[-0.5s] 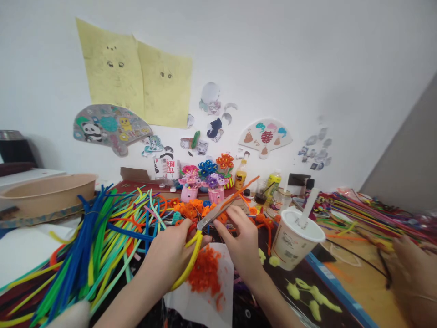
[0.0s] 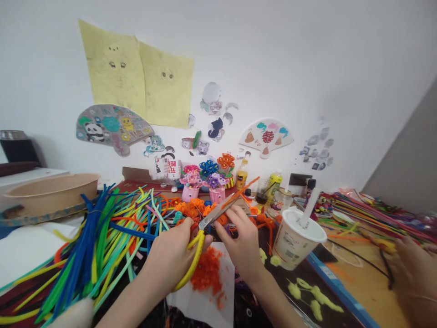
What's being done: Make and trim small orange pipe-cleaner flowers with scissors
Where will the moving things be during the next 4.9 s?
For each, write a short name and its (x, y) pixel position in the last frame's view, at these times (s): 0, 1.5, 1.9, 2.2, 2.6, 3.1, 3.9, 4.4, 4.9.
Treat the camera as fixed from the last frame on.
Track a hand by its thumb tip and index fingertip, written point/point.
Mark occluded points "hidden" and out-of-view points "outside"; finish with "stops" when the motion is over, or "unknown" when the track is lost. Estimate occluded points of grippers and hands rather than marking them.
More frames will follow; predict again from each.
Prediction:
orange pipe-cleaner flower with stem: (222, 219) (217, 225) (219, 227) (221, 225) (221, 225) (220, 226) (216, 231) (216, 234) (217, 237)
left hand: (204, 233)/(194, 236) (204, 235)/(194, 245) (205, 241)/(196, 246) (205, 239)/(196, 242) (207, 239)/(197, 245) (207, 241)/(198, 245) (207, 241)/(199, 248) (208, 240)/(199, 251) (208, 241)/(202, 251)
right hand: (218, 221)/(215, 216) (222, 216)/(219, 221) (224, 218)/(221, 222) (227, 216)/(221, 220) (227, 216)/(223, 222) (226, 217)/(222, 222) (222, 220)/(220, 230) (220, 223)/(218, 233) (223, 221)/(221, 229)

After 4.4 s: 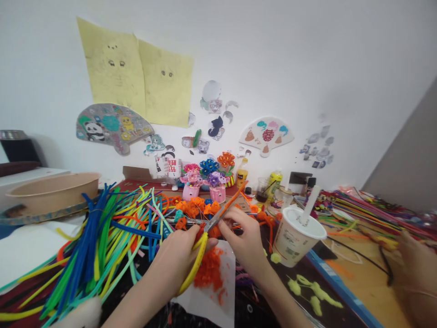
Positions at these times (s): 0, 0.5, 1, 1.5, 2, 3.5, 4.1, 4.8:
orange pipe-cleaner flower with stem: (216, 231) (218, 235) (219, 239) (220, 245) (221, 249) (217, 253) (217, 246) (219, 246)
left hand: (208, 238)/(200, 249) (209, 239)/(203, 248) (210, 237)/(204, 247) (210, 243)/(203, 251) (216, 242)/(208, 255) (212, 241)/(203, 254) (209, 243)/(202, 252) (210, 238)/(199, 251)
right hand: (221, 221)/(219, 230) (223, 219)/(222, 227) (221, 222)/(222, 232) (226, 222)/(226, 231) (225, 224)/(230, 237) (226, 221)/(233, 238) (226, 221)/(227, 233) (229, 224)/(233, 235)

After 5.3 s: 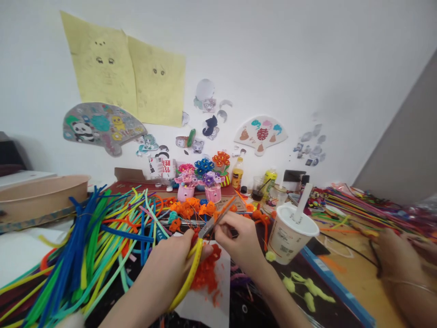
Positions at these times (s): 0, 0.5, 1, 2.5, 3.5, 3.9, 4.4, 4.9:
left hand: (201, 244)/(195, 253) (199, 242)/(193, 253) (199, 242)/(193, 253) (205, 245)/(197, 257) (205, 249)/(196, 258) (208, 248)/(199, 259) (208, 250)/(201, 263) (205, 253)/(198, 264)
right hand: (220, 229)/(224, 241) (219, 220)/(221, 233) (217, 221)/(216, 234) (220, 220)/(223, 229) (223, 221)/(224, 230) (225, 219)/(226, 232) (224, 219)/(226, 233) (221, 221)/(222, 233)

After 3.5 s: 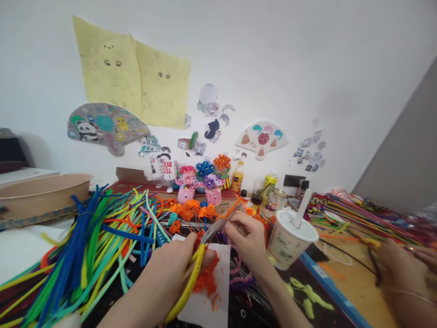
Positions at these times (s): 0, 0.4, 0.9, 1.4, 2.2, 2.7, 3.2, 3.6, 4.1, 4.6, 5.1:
yellow and red handled scissors: (203, 242) (203, 244) (202, 245) (201, 246) (200, 245) (202, 246) (201, 244) (199, 245) (184, 232) (167, 223) (187, 245)
orange pipe-cleaner flower with stem: (212, 261) (214, 260) (212, 261) (212, 258) (212, 267) (213, 268) (212, 270) (212, 273) (219, 275) (231, 269) (211, 266)
left hand: (206, 251)/(197, 260) (209, 251)/(200, 261) (208, 253)/(201, 266) (206, 256)/(198, 266) (207, 252)/(197, 267) (207, 254)/(200, 265) (203, 252)/(196, 264) (206, 248)/(196, 268) (194, 241)/(184, 255) (149, 244)/(166, 225) (196, 252)/(186, 266)
right hand: (225, 224)/(226, 233) (226, 223)/(227, 235) (225, 222)/(227, 236) (222, 224)/(223, 236) (222, 224)/(224, 236) (221, 227)/(224, 240) (220, 228)/(222, 243) (219, 230)/(220, 243) (225, 227)/(228, 239) (240, 219)/(240, 232) (226, 223)/(227, 239)

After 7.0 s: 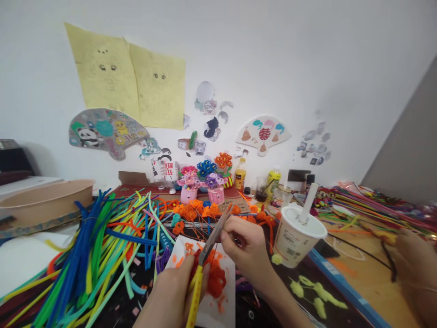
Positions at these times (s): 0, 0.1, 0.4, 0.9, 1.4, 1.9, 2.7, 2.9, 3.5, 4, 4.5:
orange pipe-cleaner flower with stem: (216, 281) (216, 281) (215, 285) (215, 282) (212, 290) (214, 288) (217, 291) (214, 286) (214, 286) (219, 289) (220, 288)
left hand: (198, 266)/(195, 283) (201, 266)/(198, 276) (206, 265)/(203, 275) (203, 266)/(202, 272) (203, 267)/(199, 276) (197, 266)/(194, 288) (207, 264)/(207, 275) (208, 266)/(204, 279) (204, 264)/(199, 270) (200, 272)/(197, 268) (202, 266)/(201, 285)
right hand: (223, 234)/(225, 251) (224, 235)/(225, 250) (221, 237)/(224, 253) (224, 231)/(229, 246) (217, 238)/(217, 254) (219, 238)/(224, 253) (220, 233)/(220, 244) (221, 229)/(224, 245) (220, 233)/(218, 247) (221, 232)/(219, 247) (222, 233)/(228, 247)

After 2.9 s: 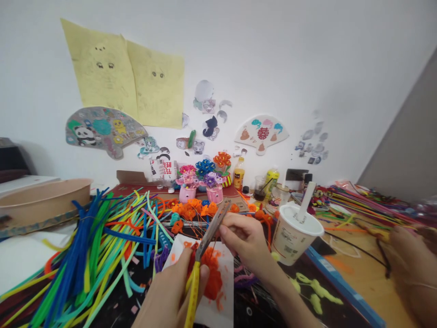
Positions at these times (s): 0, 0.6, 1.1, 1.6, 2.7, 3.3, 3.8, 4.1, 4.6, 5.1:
yellow and red handled scissors: (197, 260) (199, 263) (200, 263) (197, 261) (178, 247) (195, 263) (197, 265) (196, 265) (199, 269) (200, 268)
orange pipe-cleaner flower with stem: (213, 283) (213, 284) (218, 287) (218, 286) (212, 274) (209, 283) (210, 285) (209, 276) (213, 289) (212, 290)
left hand: (207, 264)/(203, 277) (202, 263)/(198, 269) (199, 270)/(196, 266) (201, 264)/(199, 283) (184, 257)/(180, 259) (203, 265)/(200, 272) (197, 264)/(195, 262) (200, 265)/(199, 263) (202, 271)/(201, 268) (197, 273)/(196, 277)
right hand: (220, 227)/(223, 243) (219, 231)/(217, 245) (220, 230)/(218, 245) (221, 231)/(227, 245) (220, 225)/(224, 239) (214, 232)/(212, 248) (214, 233)/(213, 249) (217, 231)/(219, 243) (219, 231)/(221, 245) (220, 234)/(223, 247)

